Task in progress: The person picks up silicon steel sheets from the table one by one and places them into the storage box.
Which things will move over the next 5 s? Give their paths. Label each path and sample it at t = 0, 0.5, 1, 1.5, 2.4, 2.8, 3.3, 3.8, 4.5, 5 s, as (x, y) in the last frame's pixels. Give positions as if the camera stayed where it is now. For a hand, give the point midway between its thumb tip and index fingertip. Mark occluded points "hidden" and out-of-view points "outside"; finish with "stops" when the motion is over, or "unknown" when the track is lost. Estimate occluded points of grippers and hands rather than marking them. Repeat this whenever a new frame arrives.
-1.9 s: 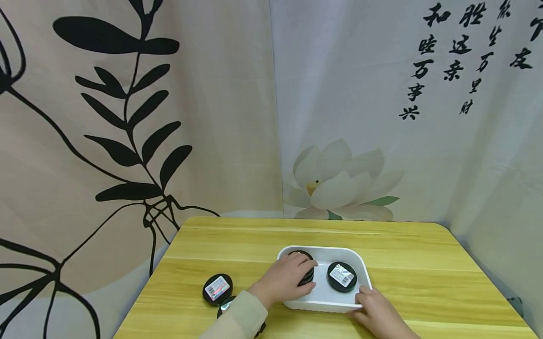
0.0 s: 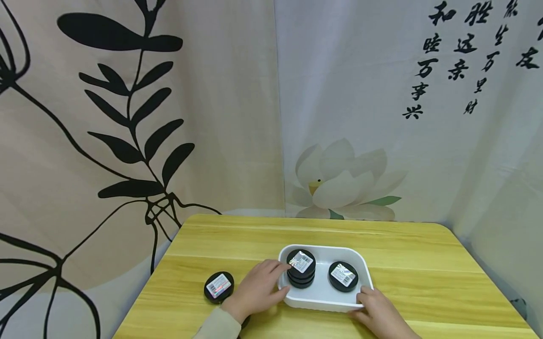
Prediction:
left hand: (284, 276) (280, 278) (278, 280) (273, 282) (260, 291) (257, 295) (251, 297) (246, 300) (244, 304) (242, 308)

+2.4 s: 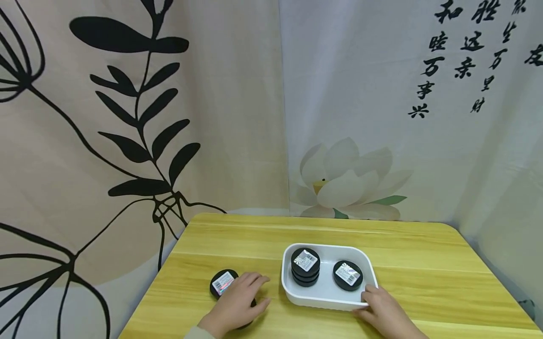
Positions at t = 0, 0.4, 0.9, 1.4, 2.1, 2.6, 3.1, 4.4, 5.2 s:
left hand: (265, 289) (262, 292) (256, 294) (251, 298) (249, 301) (247, 305) (247, 306) (243, 309) (241, 310)

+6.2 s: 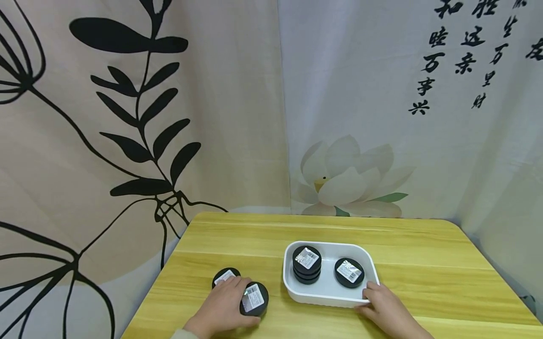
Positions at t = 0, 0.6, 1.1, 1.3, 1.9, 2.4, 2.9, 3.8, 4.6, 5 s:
black round steel disc with white barcode label: (254, 299) (258, 294) (263, 291) (263, 290) (265, 288) (270, 286) (272, 285) (279, 281) (290, 274) (295, 272)
left hand: (251, 298) (255, 293) (260, 289) (260, 289) (263, 287) (268, 286) (270, 284) (278, 280) (288, 273) (292, 269)

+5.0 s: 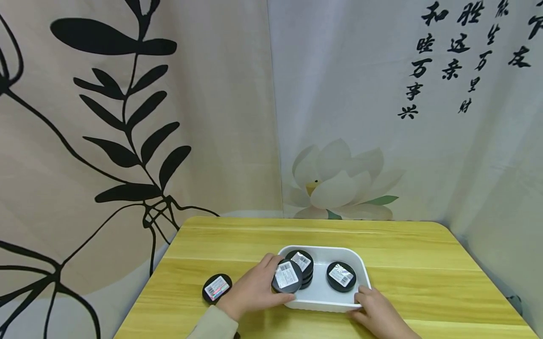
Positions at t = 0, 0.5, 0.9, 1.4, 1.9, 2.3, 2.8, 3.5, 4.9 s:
black round steel disc with white barcode label: (287, 277) (290, 275) (294, 272) (299, 270) (305, 265) (308, 264) (309, 262) (315, 256) (326, 245)
left hand: (284, 274) (288, 273) (293, 271) (298, 268) (301, 264) (305, 265) (306, 261) (312, 255) (323, 246)

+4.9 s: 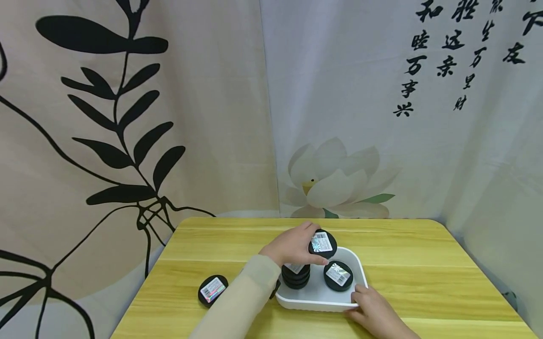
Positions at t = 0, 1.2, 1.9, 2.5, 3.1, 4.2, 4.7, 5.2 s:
black round steel disc with white barcode label: (322, 245) (331, 252) (333, 257) (335, 262) (337, 267) (341, 269) stops
left hand: (319, 245) (328, 252) (330, 258) (331, 263) (333, 267) (338, 270) stops

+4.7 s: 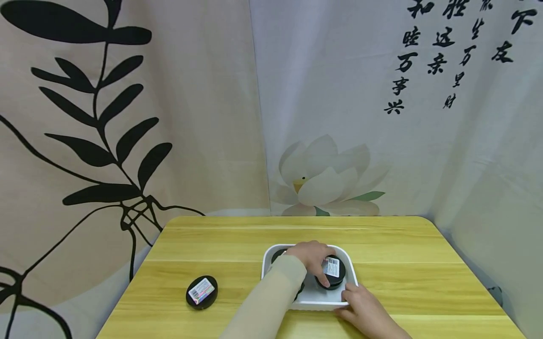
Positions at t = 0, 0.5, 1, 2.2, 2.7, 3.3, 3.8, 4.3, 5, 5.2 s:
left hand: (328, 270) (327, 272) (328, 272) (324, 268) (318, 269) (314, 266) (308, 270) (299, 271) (288, 275) (284, 278)

